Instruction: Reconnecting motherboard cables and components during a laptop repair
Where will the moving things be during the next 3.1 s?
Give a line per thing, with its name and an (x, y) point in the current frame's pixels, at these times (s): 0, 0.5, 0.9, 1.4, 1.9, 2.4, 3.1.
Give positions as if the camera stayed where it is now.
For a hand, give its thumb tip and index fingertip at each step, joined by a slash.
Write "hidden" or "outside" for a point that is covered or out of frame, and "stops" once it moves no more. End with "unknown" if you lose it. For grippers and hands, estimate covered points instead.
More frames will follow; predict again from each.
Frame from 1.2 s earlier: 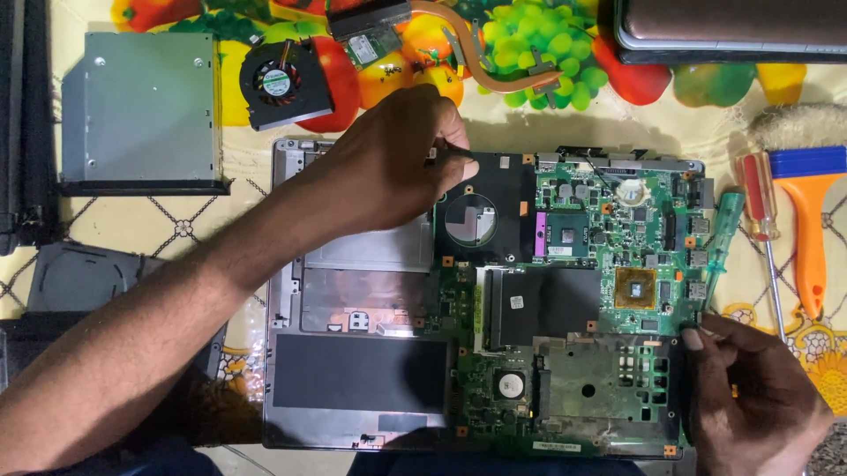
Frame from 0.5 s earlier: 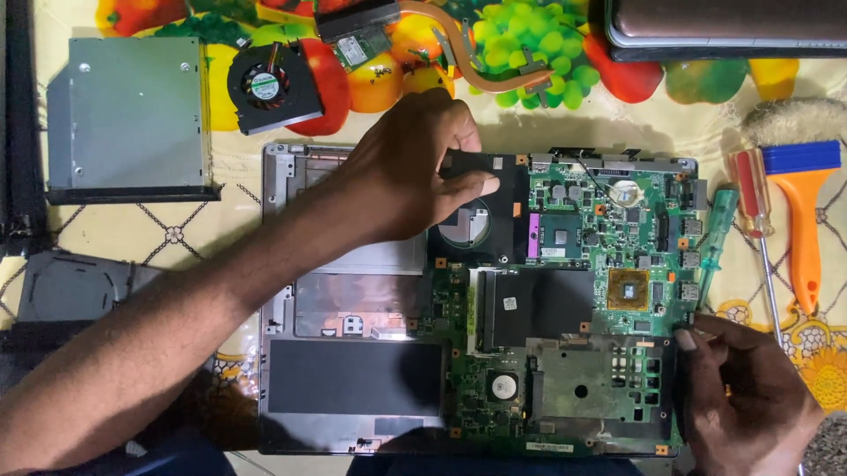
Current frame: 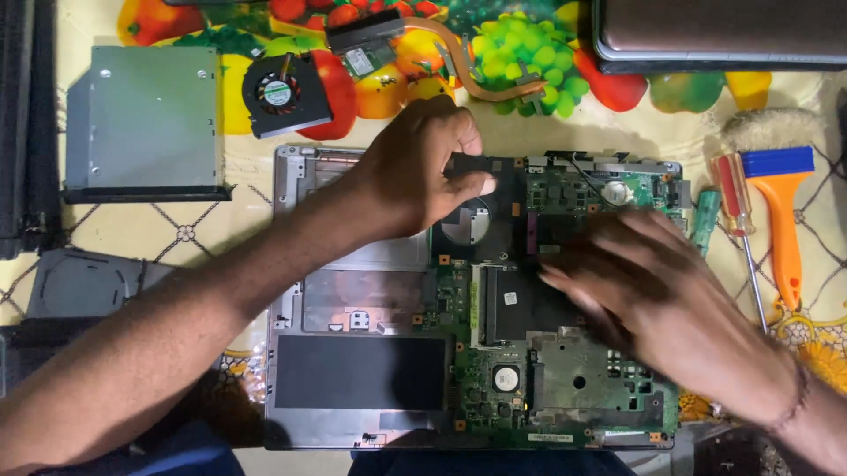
left hand: (490, 185)/(470, 162) (476, 176)/(472, 154) (469, 181)/(461, 161) (489, 178)/(479, 159) (493, 175)/(483, 165) (489, 175)/(485, 161) (493, 170)/(489, 161)
right hand: (568, 298)/(552, 273) (560, 258)/(515, 256) (584, 238)/(512, 243) (680, 290)/(673, 248) (701, 229)/(709, 193) (650, 180)/(644, 170) (646, 178)/(649, 166)

